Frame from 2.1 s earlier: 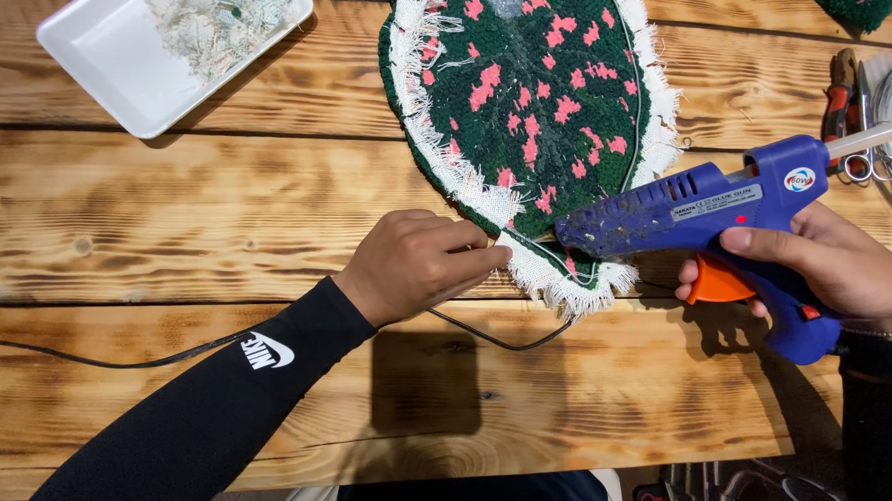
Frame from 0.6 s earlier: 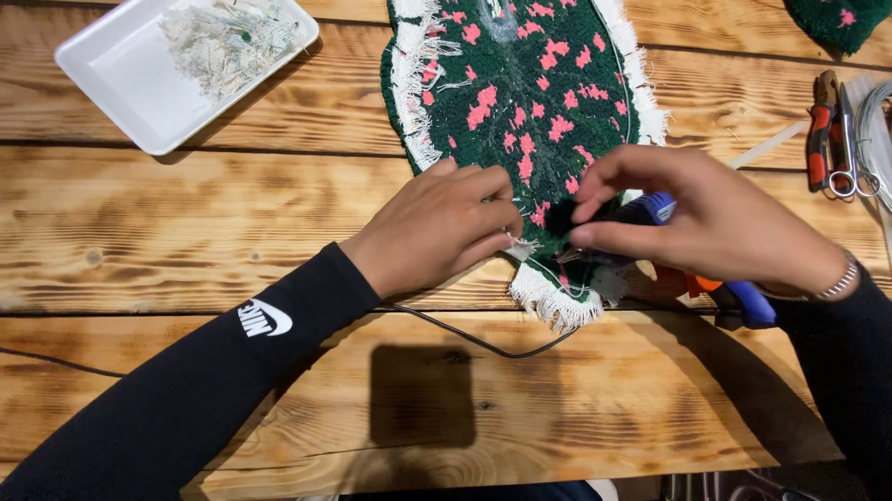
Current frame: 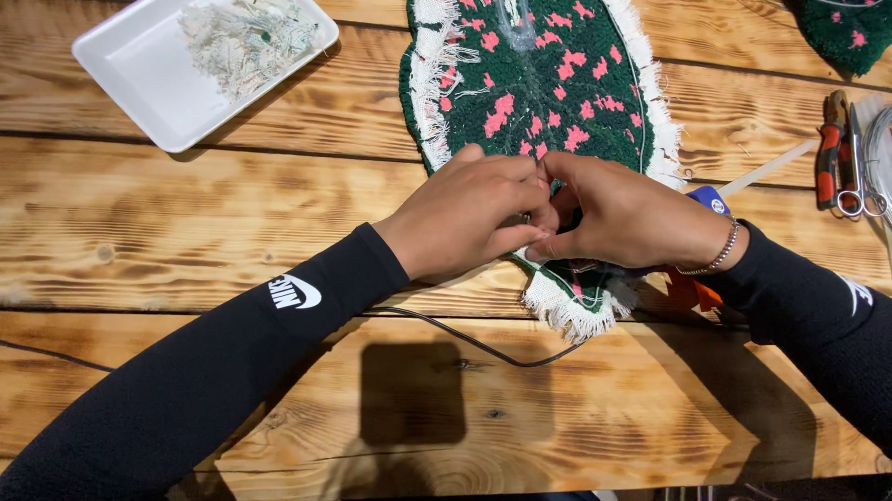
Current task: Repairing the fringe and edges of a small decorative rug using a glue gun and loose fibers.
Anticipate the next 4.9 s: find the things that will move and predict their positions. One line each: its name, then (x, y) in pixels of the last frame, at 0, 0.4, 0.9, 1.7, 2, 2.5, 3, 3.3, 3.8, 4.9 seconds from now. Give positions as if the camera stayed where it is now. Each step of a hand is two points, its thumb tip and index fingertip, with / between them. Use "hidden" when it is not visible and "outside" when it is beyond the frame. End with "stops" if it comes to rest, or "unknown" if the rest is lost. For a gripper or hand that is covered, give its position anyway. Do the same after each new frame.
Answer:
left hand: (538, 240)/(540, 235) (494, 245)/(484, 236) (493, 260)/(472, 258) stops
right hand: (530, 256)/(529, 206) (528, 259)/(529, 246) (520, 254)/(541, 239) (525, 257)/(535, 235) (533, 252)/(537, 232) (531, 259)/(542, 235) (535, 259)/(538, 232) (532, 260)/(542, 231) (530, 257)/(542, 234) (530, 250)/(540, 239)

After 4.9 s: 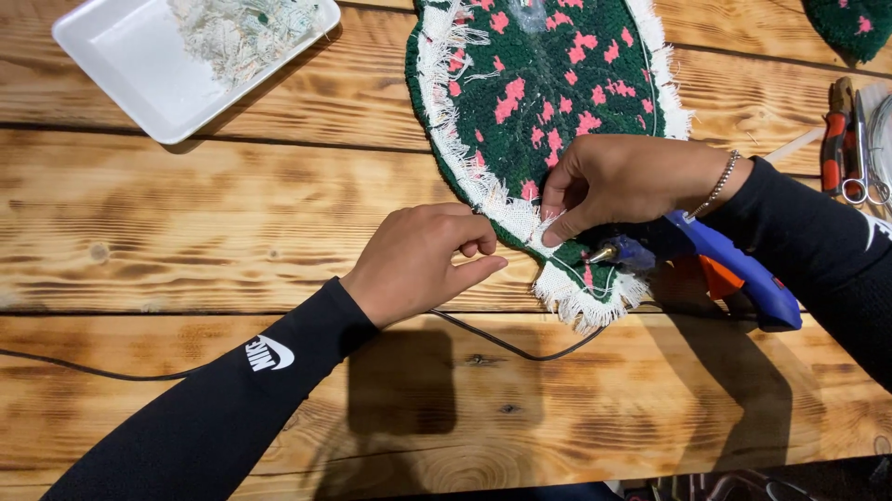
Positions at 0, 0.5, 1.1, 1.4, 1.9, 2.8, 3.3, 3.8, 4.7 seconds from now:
left hand: (499, 264)/(477, 257) (499, 266)/(477, 258) (502, 266)/(479, 259) (528, 282)/(509, 249) (500, 257)/(503, 250) (532, 258)/(495, 245) stops

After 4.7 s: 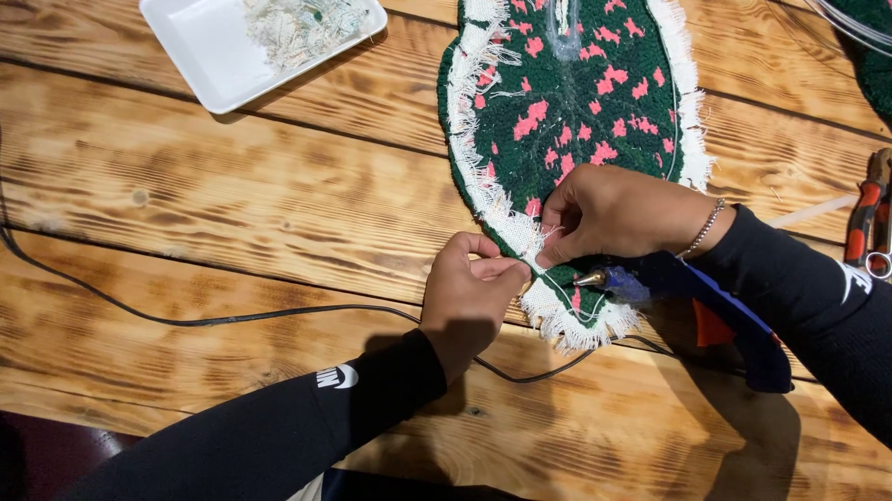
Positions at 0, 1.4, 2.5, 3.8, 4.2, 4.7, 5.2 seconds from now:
left hand: (523, 268)/(499, 253) (522, 269)/(499, 256) (526, 268)/(501, 259) (526, 273)/(501, 263) (526, 273)/(501, 263) (503, 245)/(500, 242) (506, 247)/(503, 248)
right hand: (539, 267)/(559, 252) (534, 268)/(557, 250) (527, 260)/(558, 257) (535, 266)/(561, 253) (541, 271)/(559, 249) (593, 215)/(571, 224) (574, 209)/(564, 232)

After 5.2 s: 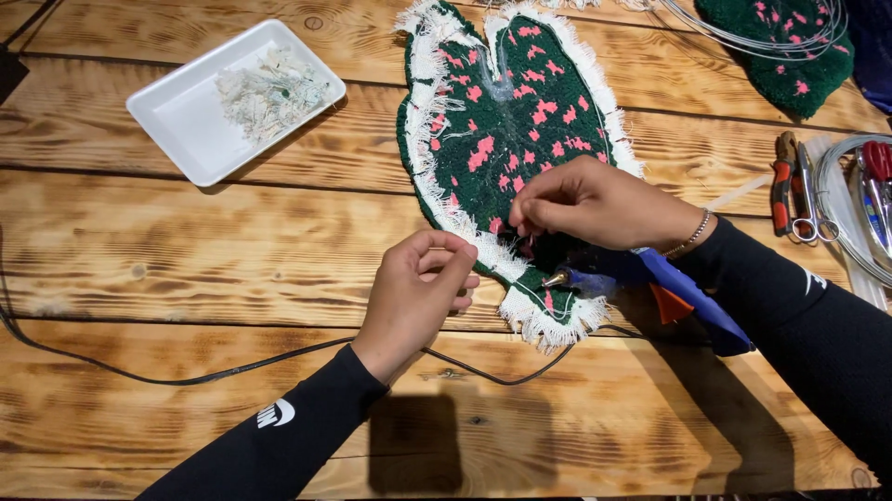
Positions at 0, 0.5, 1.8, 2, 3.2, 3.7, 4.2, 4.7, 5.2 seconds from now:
blue hot glue gun: (658, 270) (658, 270) (703, 264) (692, 268) (701, 259) (696, 262) (690, 258) (702, 261) (708, 268)
left hand: (473, 253)/(471, 255) (495, 294)/(491, 286) (509, 318)/(513, 304) stops
right hand: (525, 210)/(521, 232) (533, 196)/(534, 179) (710, 316)/(678, 285) (704, 325)/(675, 302) (709, 297)/(681, 289) (701, 298)/(672, 294) (696, 293)/(667, 284) (710, 301)/(683, 295) (713, 310)/(696, 301)

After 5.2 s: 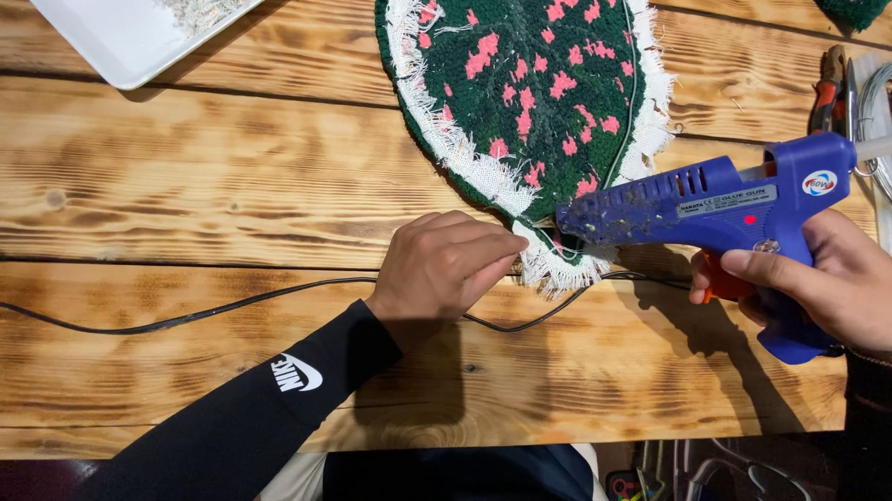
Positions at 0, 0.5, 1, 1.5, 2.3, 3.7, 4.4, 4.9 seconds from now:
blue hot glue gun: (732, 213) (737, 224) (745, 230) (739, 213) (739, 215) (690, 172) (695, 166) (695, 166)
left hand: (512, 261)/(517, 243) (512, 259)/(515, 244) (511, 258)/(515, 242) (510, 257)/(514, 242) (511, 256)/(513, 243) (510, 259)/(518, 242) (534, 237)/(540, 219) (528, 242)/(527, 222)
right hand: (732, 260)/(712, 249) (734, 274)/(721, 252) (743, 275)/(722, 248) (738, 260)/(715, 246) (740, 262)/(722, 255) (714, 182)/(700, 201) (534, 267)/(565, 227) (551, 238)/(567, 238)

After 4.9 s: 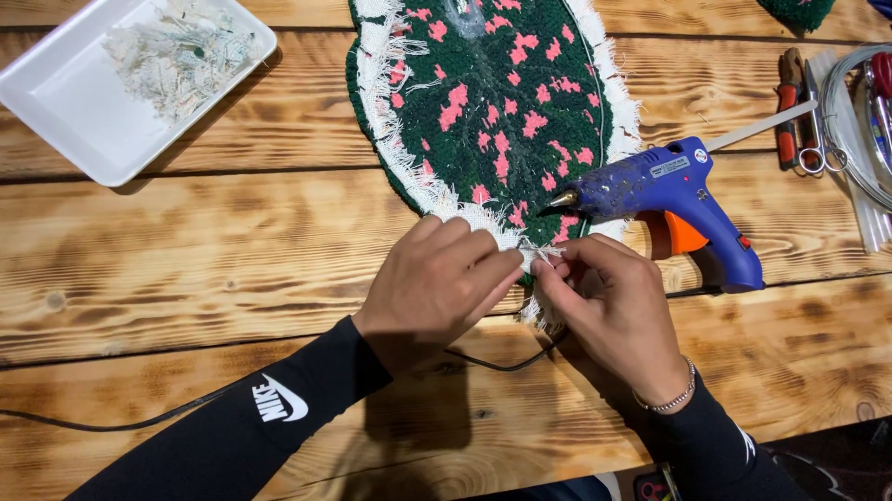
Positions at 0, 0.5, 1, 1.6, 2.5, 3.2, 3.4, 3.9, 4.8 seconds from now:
left hand: (516, 279)/(513, 259) (514, 306)/(519, 259) (510, 302)/(516, 258) (505, 304)/(484, 275) (504, 304)/(479, 277) (513, 316)/(513, 272) (513, 315)/(514, 266) (502, 284)/(479, 270) (509, 299)/(481, 282)
right hand: (539, 270)/(554, 267) (539, 267)/(549, 262) (527, 299)/(532, 270) (523, 297)/(523, 266) (530, 289)/(540, 259) (537, 299)/(535, 266) (537, 290)/(536, 266) (533, 267)/(543, 264) (521, 258)/(536, 253)

